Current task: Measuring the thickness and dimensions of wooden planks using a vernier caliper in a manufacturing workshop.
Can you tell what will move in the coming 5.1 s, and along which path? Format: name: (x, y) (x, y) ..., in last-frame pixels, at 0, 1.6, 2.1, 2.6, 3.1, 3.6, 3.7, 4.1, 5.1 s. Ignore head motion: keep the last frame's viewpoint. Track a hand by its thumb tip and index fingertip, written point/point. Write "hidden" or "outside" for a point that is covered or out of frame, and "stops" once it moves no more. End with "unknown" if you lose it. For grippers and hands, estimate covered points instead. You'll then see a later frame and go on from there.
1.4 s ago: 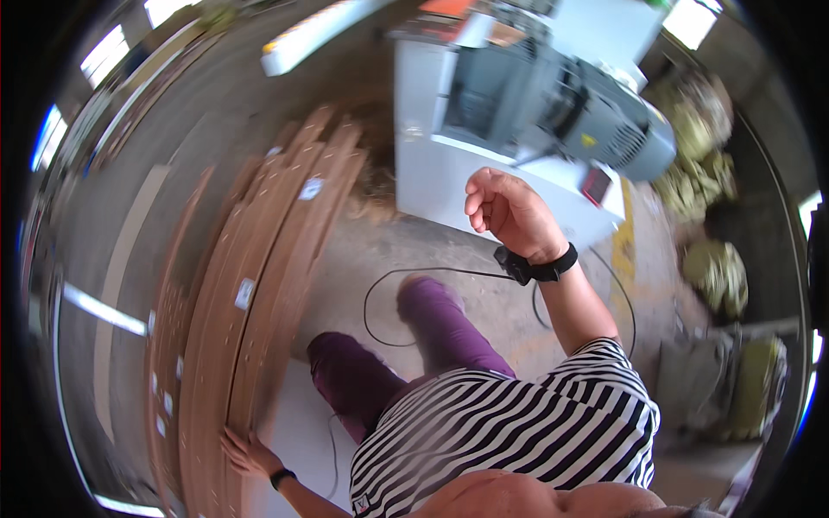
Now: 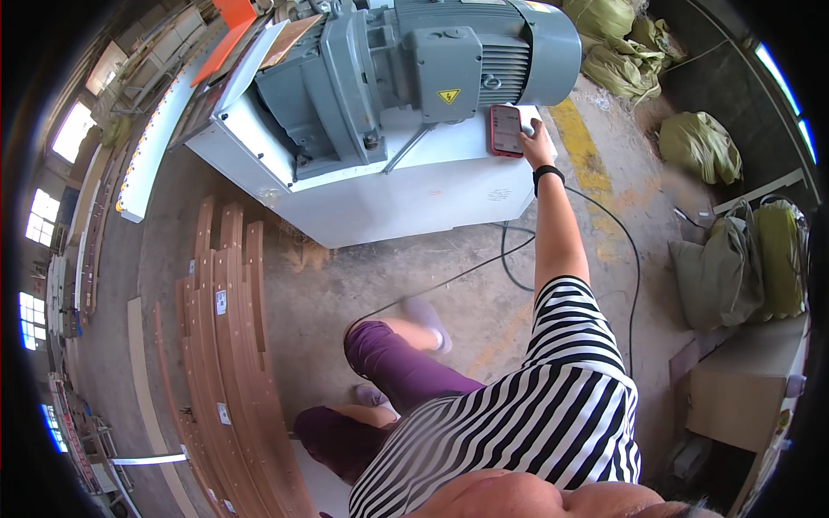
left hand: (321, 509)/outside (234, 473)/(217, 472) (212, 470)/(193, 467) (227, 471)/(210, 469) (290, 475)/(277, 475) (322, 479)/(310, 479) (326, 479)/(314, 478) (308, 462)/(298, 458) (300, 434)/(292, 425)
right hand: (520, 129)/(534, 116) (500, 125)/(529, 113) (517, 131)/(528, 116) (516, 137)/(524, 116) (514, 134)/(524, 117) (500, 127)/(528, 115) unknown

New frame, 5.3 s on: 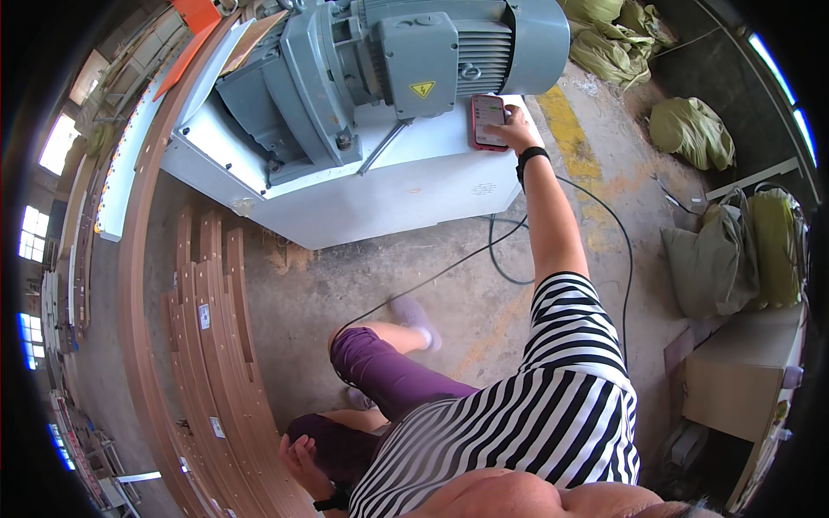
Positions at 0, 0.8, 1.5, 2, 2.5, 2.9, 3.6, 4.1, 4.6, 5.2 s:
long brown wooden plank: (131, 272) (131, 272) (137, 346) (141, 365) (149, 377) (134, 390) hidden hidden hidden hidden
left hand: (294, 443)/(285, 434) (206, 455)/(188, 422) (181, 475)/(168, 416) (179, 483)/(167, 417) (184, 498)/(173, 423) outside (212, 515)/(207, 505) (208, 504)/(208, 495) (208, 501)/(211, 493) outside
right hand: (491, 126)/(509, 103) (477, 117)/(507, 104) unknown

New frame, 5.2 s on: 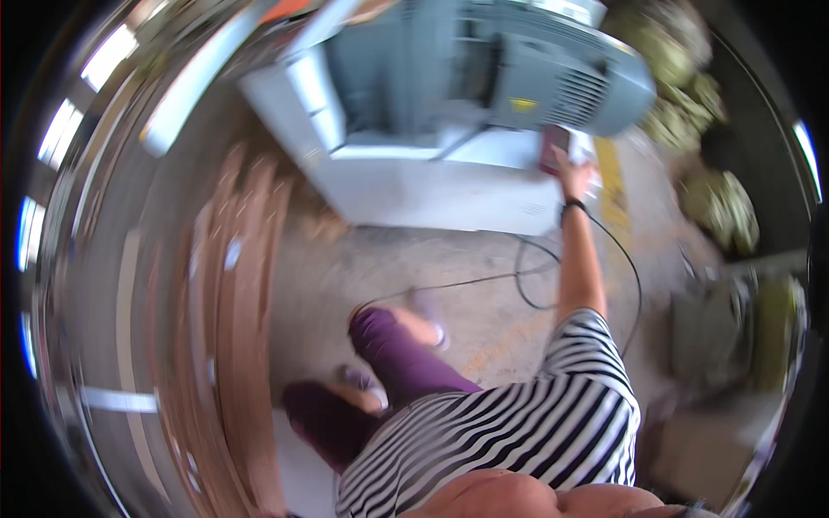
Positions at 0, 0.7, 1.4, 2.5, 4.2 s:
long brown wooden plank: hidden (230, 471) (224, 497) (193, 440) (190, 420)
left hand: (215, 494)/(224, 489) (238, 489)/(248, 489) (234, 471)/(210, 467) (216, 452)/(200, 454) (266, 439)/(248, 430)
right hand: (552, 151)/(583, 153) (491, 243)/(493, 238) (451, 273)/(453, 271) (386, 324)/(381, 313) (283, 60)/(294, 79)

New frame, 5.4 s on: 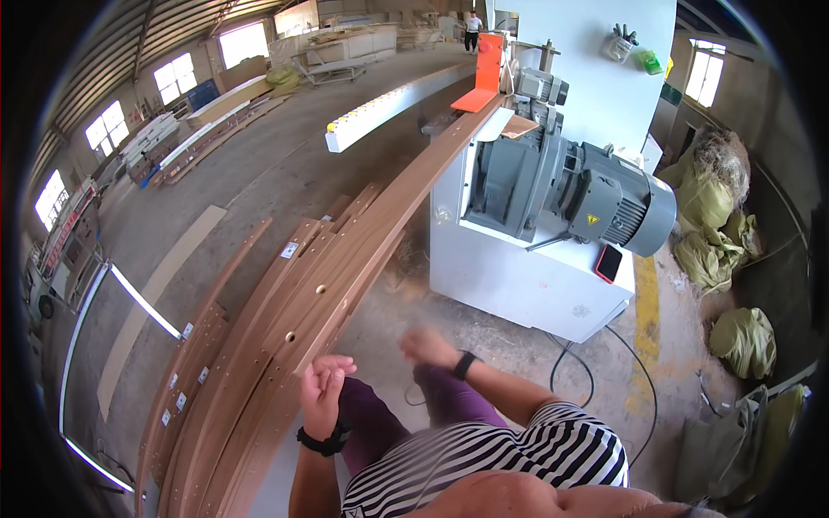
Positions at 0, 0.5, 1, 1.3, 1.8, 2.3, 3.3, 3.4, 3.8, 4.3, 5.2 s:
long brown wooden plank: (356, 265) (323, 293) (291, 334) (282, 341) (279, 349) (291, 353) (227, 417) (241, 424) (229, 440) (228, 450) (217, 432)
left hand: (335, 365)/(330, 343) (314, 373)/(274, 319) (252, 465)/(208, 393) (269, 445)/(219, 375) (279, 454)/(231, 377) outside/(189, 460) unknown
right hand: (399, 338)/(406, 349) (422, 354)/(422, 360) (417, 254)/(409, 268) (392, 225)/(383, 237) (682, 207)/(680, 219) (440, 218)/(419, 224) (320, 270)/(312, 280) (321, 279)/(314, 284) (311, 297)/(307, 303) (364, 327)/(363, 331) (393, 352)/(393, 355)

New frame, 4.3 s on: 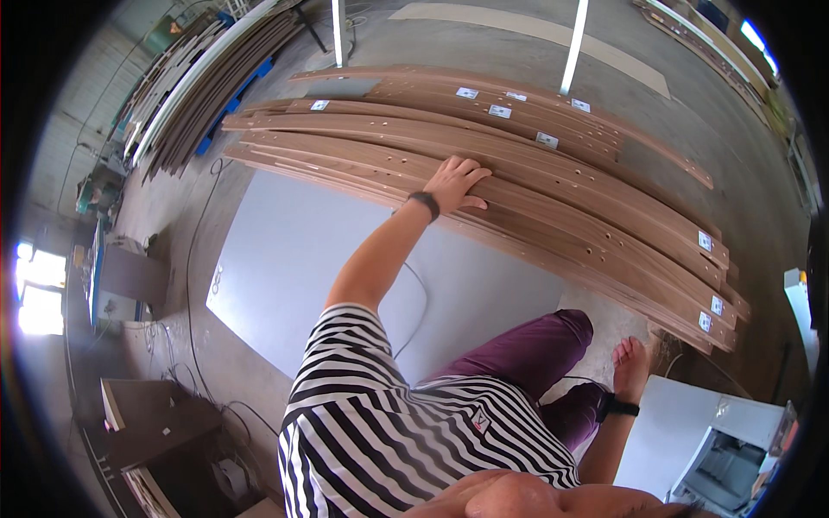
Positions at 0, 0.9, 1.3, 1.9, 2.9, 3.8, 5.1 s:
long brown wooden plank: (473, 184) (488, 164) (517, 191) (541, 178) stops
left hand: (484, 200)/(486, 162) (487, 148)/(488, 146) (464, 187)/(474, 175) (441, 168)/(458, 148) (528, 353)/(550, 342) (553, 281)/(567, 262) (564, 234)/(569, 204)
right hand: (638, 340)/(632, 336) (609, 368)/(606, 367) (596, 376)/(592, 373) (591, 381)/(586, 377) (599, 383)/(594, 379) (607, 401)/(603, 397) (643, 406)/(635, 404)

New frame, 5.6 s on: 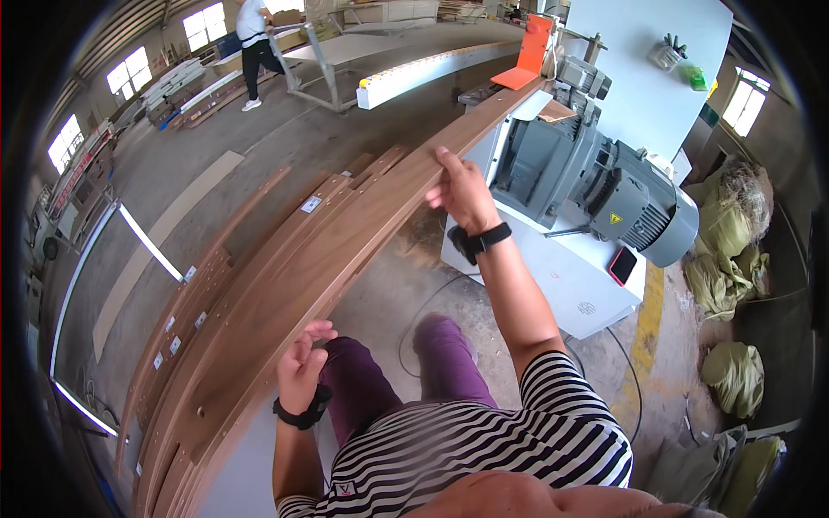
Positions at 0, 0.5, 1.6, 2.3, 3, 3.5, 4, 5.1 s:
long brown wooden plank: (213, 348) (213, 348) (213, 348) (213, 348) (213, 341) (226, 335) (242, 353) (243, 359)
long brown wooden plank: (330, 259) (320, 255) (320, 265) (305, 407) (269, 412) stops
long brown wooden plank: hidden hidden hidden hidden hidden hidden (233, 335) (227, 364)
left hand: (321, 342)/(325, 334) (309, 336)/(315, 345) (229, 431)/(210, 341) (240, 502)/(242, 498) (198, 384)/(188, 377) (196, 375)/(193, 368) (206, 360)/(193, 344) (210, 367)/(208, 374)
right hand: (443, 146)/(426, 161) (427, 199)/(402, 237) (469, 128)/(449, 146) (338, 325)/(338, 331) (292, 274)/(293, 269) (267, 286)/(260, 261) (285, 313)/(275, 284) (291, 321)/(276, 291)

